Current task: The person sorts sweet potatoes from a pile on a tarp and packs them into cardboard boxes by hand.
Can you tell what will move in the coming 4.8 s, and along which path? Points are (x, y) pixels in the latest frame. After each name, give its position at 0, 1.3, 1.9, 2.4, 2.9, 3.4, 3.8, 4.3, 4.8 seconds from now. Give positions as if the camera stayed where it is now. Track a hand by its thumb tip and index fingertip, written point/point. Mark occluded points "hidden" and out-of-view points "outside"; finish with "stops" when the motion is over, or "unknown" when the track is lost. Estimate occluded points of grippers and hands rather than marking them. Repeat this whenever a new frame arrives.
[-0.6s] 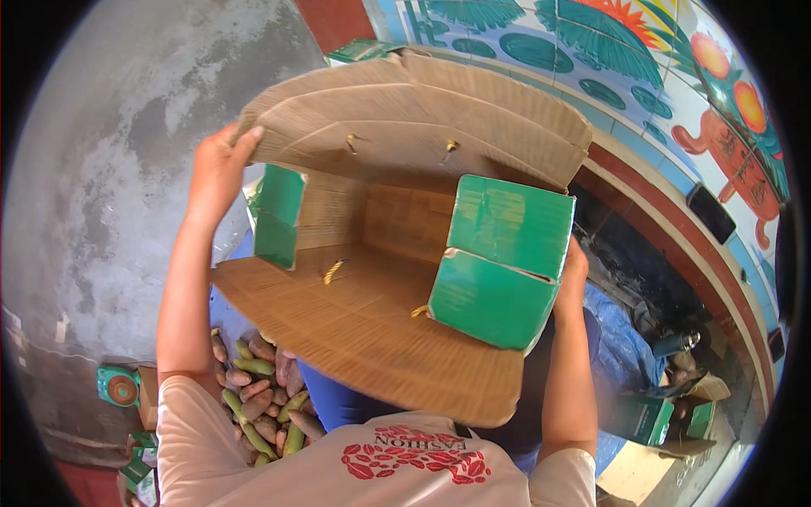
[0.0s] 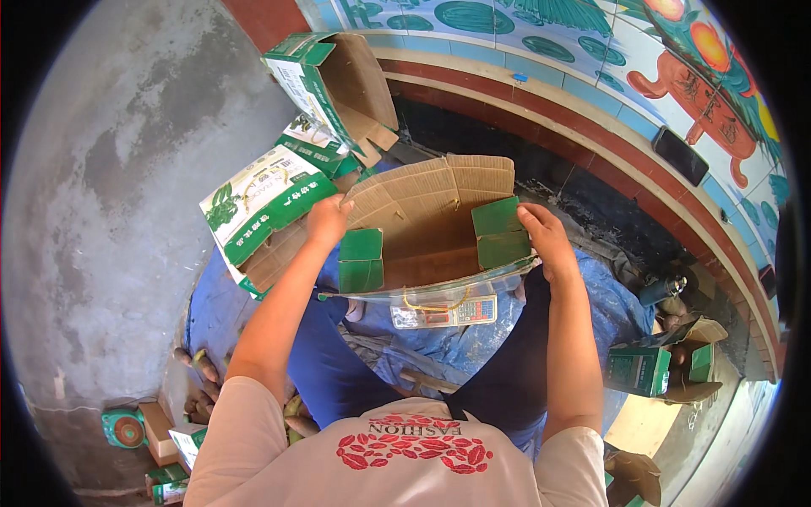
left hand: (353, 203)/(345, 198) (364, 222)/(344, 207) (355, 207)/(352, 209) (348, 206)/(347, 206) (349, 207)/(348, 209) (351, 209)/(343, 206) (337, 209)/(330, 206) (297, 200)/(302, 195) (299, 343)/(295, 335)
right hand: (521, 209)/(515, 209) (495, 260)/(503, 243) (491, 251)/(495, 244) (490, 238)/(492, 232) (498, 245)/(496, 237) (505, 242)/(495, 236) (507, 232)/(491, 220) (511, 218)/(501, 210) (508, 219)/(503, 212)

